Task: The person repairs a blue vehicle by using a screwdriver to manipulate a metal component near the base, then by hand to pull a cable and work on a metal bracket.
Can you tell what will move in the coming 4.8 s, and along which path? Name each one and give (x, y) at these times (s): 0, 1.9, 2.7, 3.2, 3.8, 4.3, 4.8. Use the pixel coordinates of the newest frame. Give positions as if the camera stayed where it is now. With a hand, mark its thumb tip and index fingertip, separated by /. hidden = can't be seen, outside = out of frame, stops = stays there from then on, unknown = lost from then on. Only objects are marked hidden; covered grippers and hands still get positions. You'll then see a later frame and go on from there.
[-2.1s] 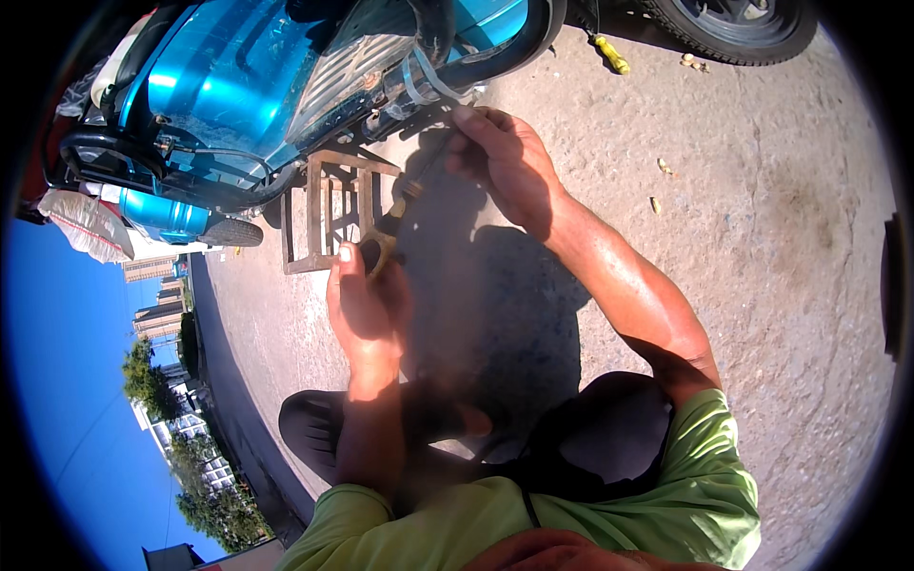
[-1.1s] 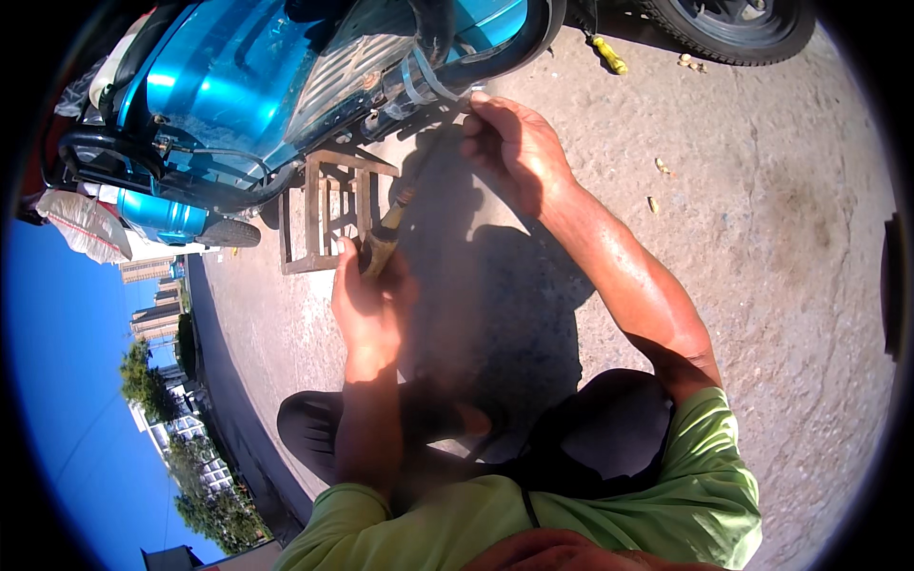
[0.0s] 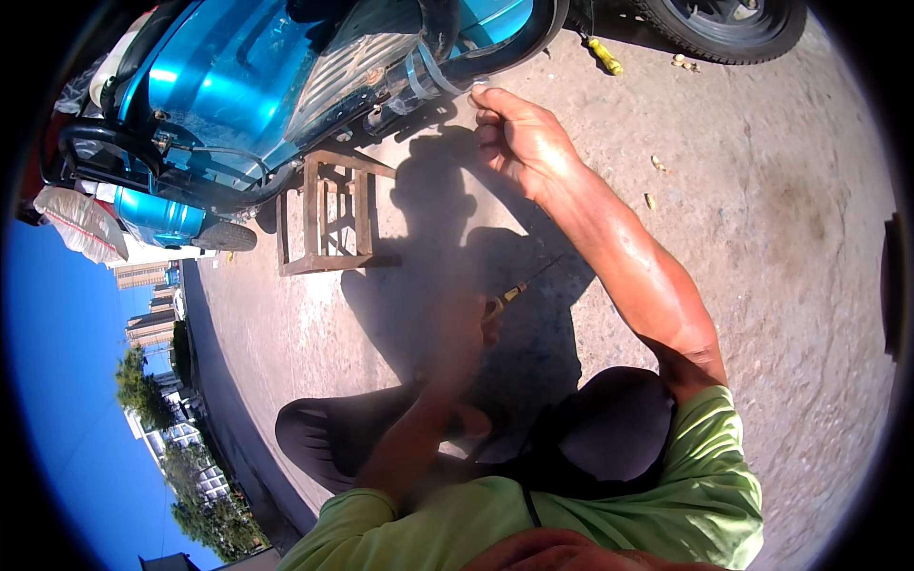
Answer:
screwdriver with worn yellow-black handle: (514, 293) (565, 332) stops
metal hose clamp band: (438, 77) (458, 54) (453, 55) (453, 56) (453, 55) (444, 53) (434, 64)
left hand: (480, 298)/(492, 307) (453, 73)/(423, 20) (455, 77)/(423, 23) (453, 70)/(422, 20) (455, 74)/(421, 19) (441, 82)/(407, 29) (434, 111)/(431, 102)
right hand: (479, 90)/(475, 104) (509, 79)/(502, 88) (504, 83)/(497, 90) (502, 83)/(495, 92) (508, 84)/(497, 96) (496, 76)/(492, 85) (479, 84)/(470, 95)

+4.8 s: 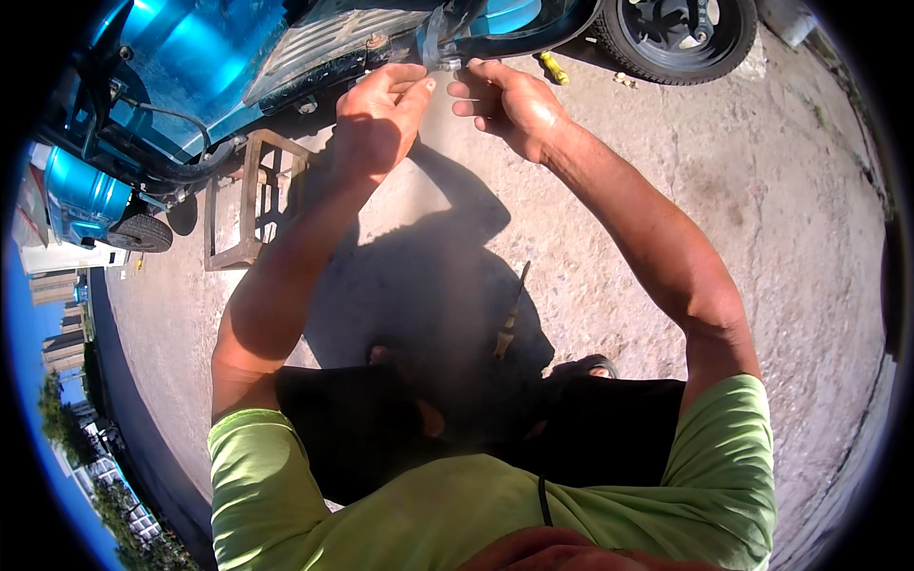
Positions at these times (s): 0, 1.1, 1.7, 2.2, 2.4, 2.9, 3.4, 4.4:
left hand: (429, 85)/(422, 79) (452, 73)/(440, 85) (450, 73)/(440, 86) (453, 73)/(442, 86) (453, 74)/(443, 86) (450, 76)/(440, 87) stops

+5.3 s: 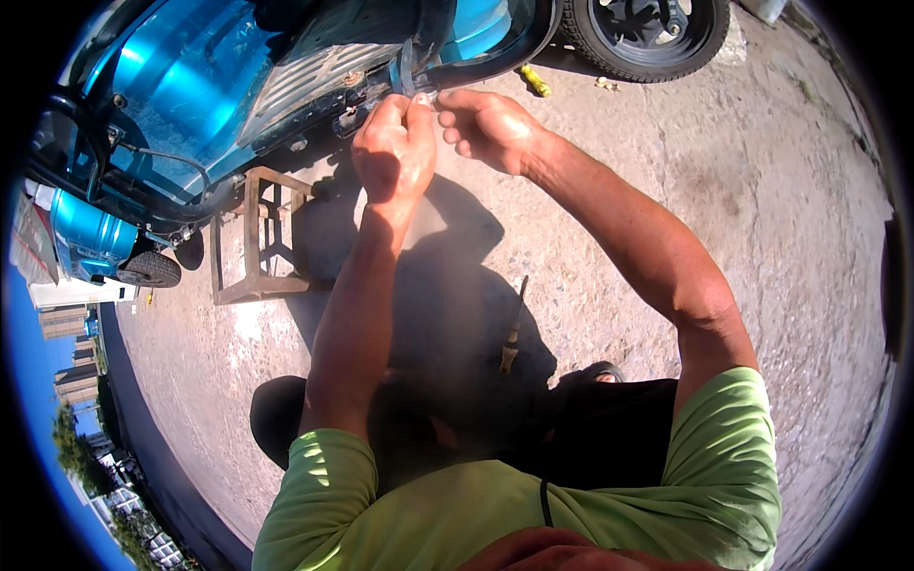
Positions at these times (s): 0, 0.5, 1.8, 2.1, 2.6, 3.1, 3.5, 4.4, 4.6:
metal hose clamp band: (407, 70) (408, 62) (409, 65) (413, 67) (413, 64) (421, 61) (410, 73) (419, 72) (426, 70)
left hand: (427, 101)/(417, 118) (427, 75)/(415, 93) (411, 76)/(397, 100) (416, 78)/(400, 100) (414, 75)/(405, 92) (425, 76)/(418, 91) (405, 69)/(401, 81) (412, 60)/(409, 76) (421, 60)/(415, 76)
right hand: (445, 97)/(438, 106) (450, 95)/(432, 109) (446, 62)/(437, 74) (453, 61)/(445, 72) (454, 55)/(447, 67) (464, 49)/(462, 68) (464, 55)/(453, 66) (462, 59)/(463, 49) (471, 81)/(467, 76)

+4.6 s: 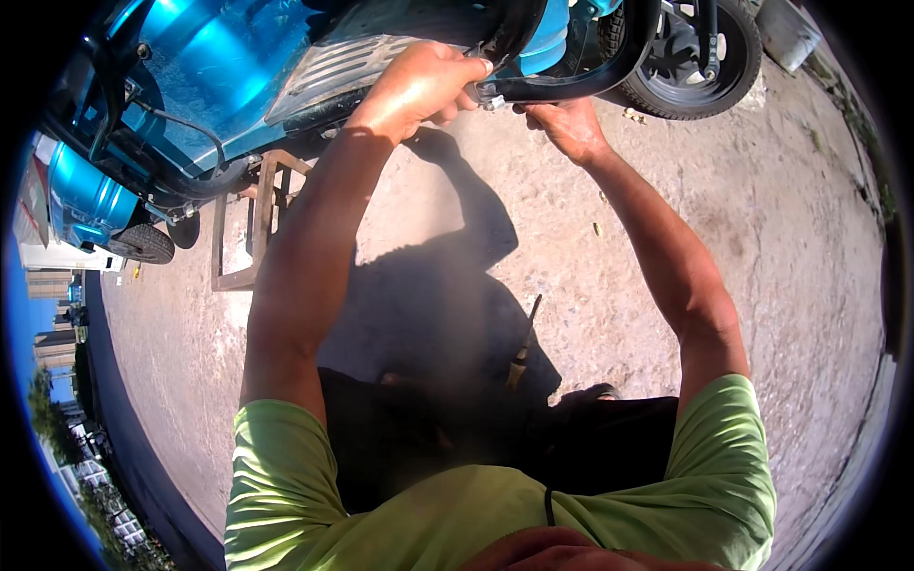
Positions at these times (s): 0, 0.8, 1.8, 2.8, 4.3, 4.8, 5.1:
metal hose clamp band: (486, 79) (501, 82) (488, 74) (468, 85) (457, 76) (448, 87) (450, 77)
left hand: (485, 67)/(472, 82) (492, 86)/(478, 106) (488, 42)/(494, 58) (476, 50)/(483, 61) (431, 46)/(438, 58) (434, 50)/(445, 63) (443, 33)/(456, 51)
right hand: (523, 97)/(517, 91) (549, 79)/(548, 75) (526, 82)/(522, 99) (520, 98)/(519, 95) (534, 81)/(540, 96) (558, 112)/(554, 123) (539, 123)/(539, 134)

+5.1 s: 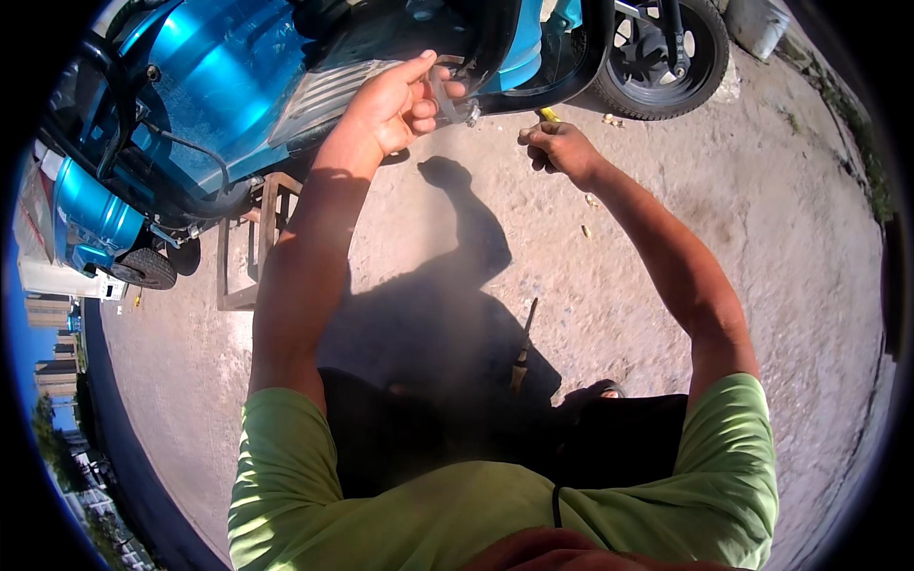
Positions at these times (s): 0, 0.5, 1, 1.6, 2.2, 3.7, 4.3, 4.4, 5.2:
metal hose clamp band: (441, 96) (490, 62) (438, 98) (448, 107) hidden (481, 192) (536, 201) stops
left hand: (433, 56)/(445, 71) (472, 26)/(482, 34) (433, 52)/(446, 68) (458, 59)/(453, 61) (447, 58)/(448, 47) (461, 199)/(456, 198) (456, 167)/(446, 149) (442, 148)/(431, 108) (420, 128)/(421, 79)
right hand: (524, 134)/(525, 145) (529, 157)/(523, 163) (518, 147)/(511, 157) (501, 145)/(506, 151) (444, 90)/(448, 78) (498, 155)/(496, 147) (527, 142)/(524, 138) (519, 125)/(513, 113) (511, 103)/(498, 110)

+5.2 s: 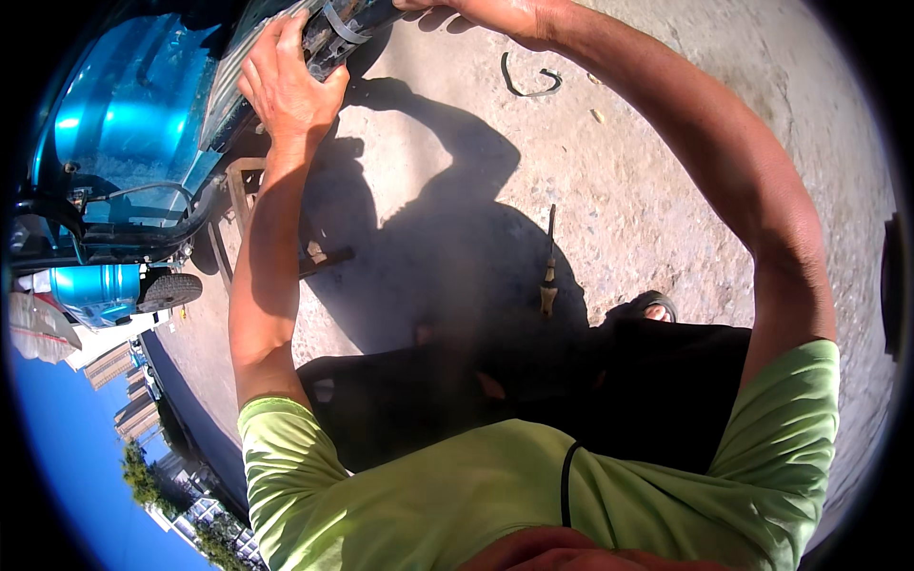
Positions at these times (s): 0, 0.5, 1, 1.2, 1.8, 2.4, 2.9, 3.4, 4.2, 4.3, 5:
left hand: (340, 58)/(307, 10) (351, 43)/outside (350, 59)/(308, 6) (349, 59)/(311, 8) (351, 59)/(315, 10) (352, 64)/(313, 19) (361, 61)/(323, 17) (360, 61)/(322, 19) (335, 78)/(287, 29) (319, 94)/(268, 49) (315, 87)/(270, 45)
right hand: outside/(412, 1) (420, 29)/(433, 25) (378, 31)/(373, 30) (382, 35)/(377, 34) (390, 31)/(385, 28) outside outside outside outside stops

